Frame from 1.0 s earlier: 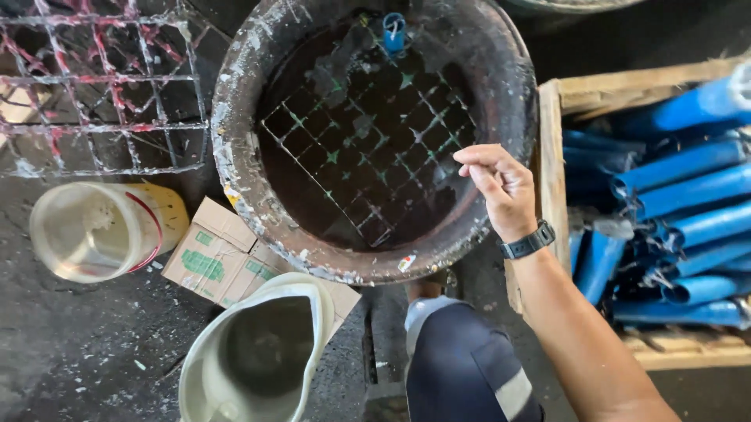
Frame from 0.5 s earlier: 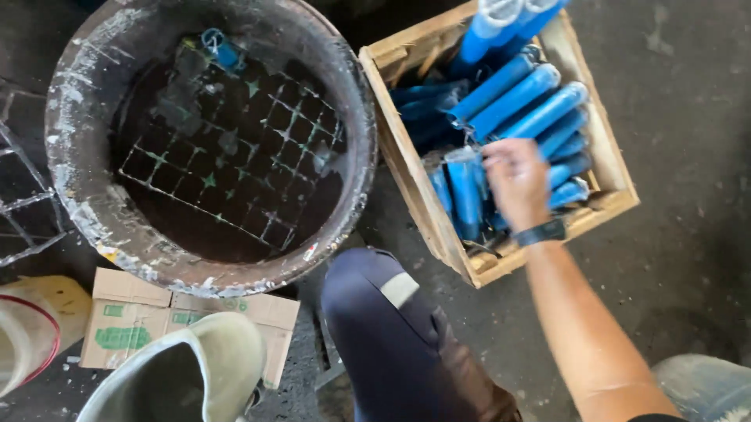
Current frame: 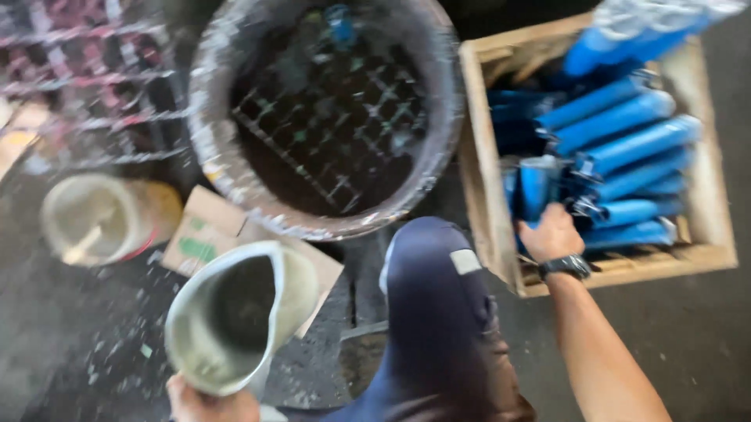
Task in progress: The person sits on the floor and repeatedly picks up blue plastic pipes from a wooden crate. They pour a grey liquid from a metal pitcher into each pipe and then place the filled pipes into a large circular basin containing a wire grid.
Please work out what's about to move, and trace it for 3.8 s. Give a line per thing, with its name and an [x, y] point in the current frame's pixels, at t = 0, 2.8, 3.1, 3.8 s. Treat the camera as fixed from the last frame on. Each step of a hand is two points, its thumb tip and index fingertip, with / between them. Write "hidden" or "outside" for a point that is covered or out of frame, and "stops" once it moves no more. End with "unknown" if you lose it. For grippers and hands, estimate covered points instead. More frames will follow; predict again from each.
metal pitcher: [238, 314] hidden [242, 317] [265, 308]
blue plastic pipe: [536, 190] [478, 172] [480, 169] [492, 168]
right hand: [514, 222]/[540, 220] [475, 184]/[497, 172] [482, 182]/[498, 172] [524, 182]/[522, 180]

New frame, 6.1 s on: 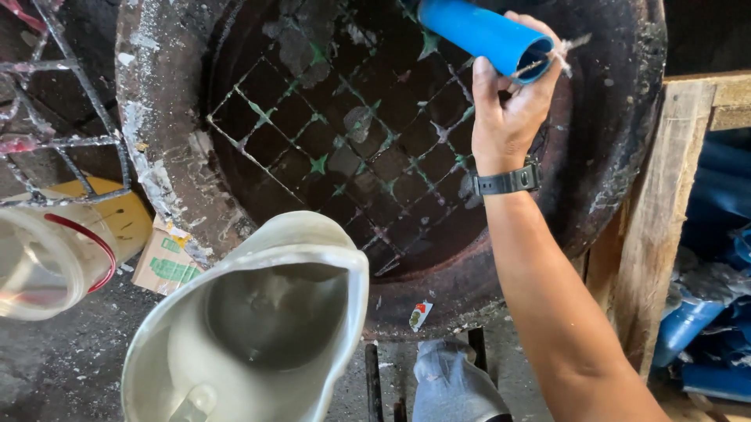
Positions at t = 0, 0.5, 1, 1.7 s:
metal pitcher: hidden hidden [263, 287] [319, 48]
blue plastic pipe: [487, 35] [473, 23] [449, 13] outside
right hand: [486, 58]/[526, 25] [467, 36]/[504, 7] [443, 14]/outside [444, 8]/outside

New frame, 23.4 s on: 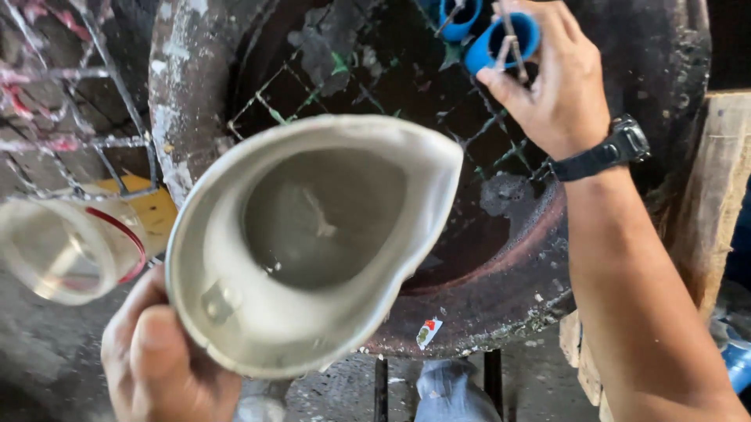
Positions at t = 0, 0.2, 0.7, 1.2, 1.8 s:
metal pitcher: hidden [355, 174] [425, 68] [425, 51] [420, 50]
blue plastic pipe: [502, 45] [514, 44] [530, 25] [520, 32] [508, 34]
right hand: [484, 64]/[506, 13] [493, 70]/[518, 10] [510, 61]/outside [509, 69]/outside [502, 67]/outside

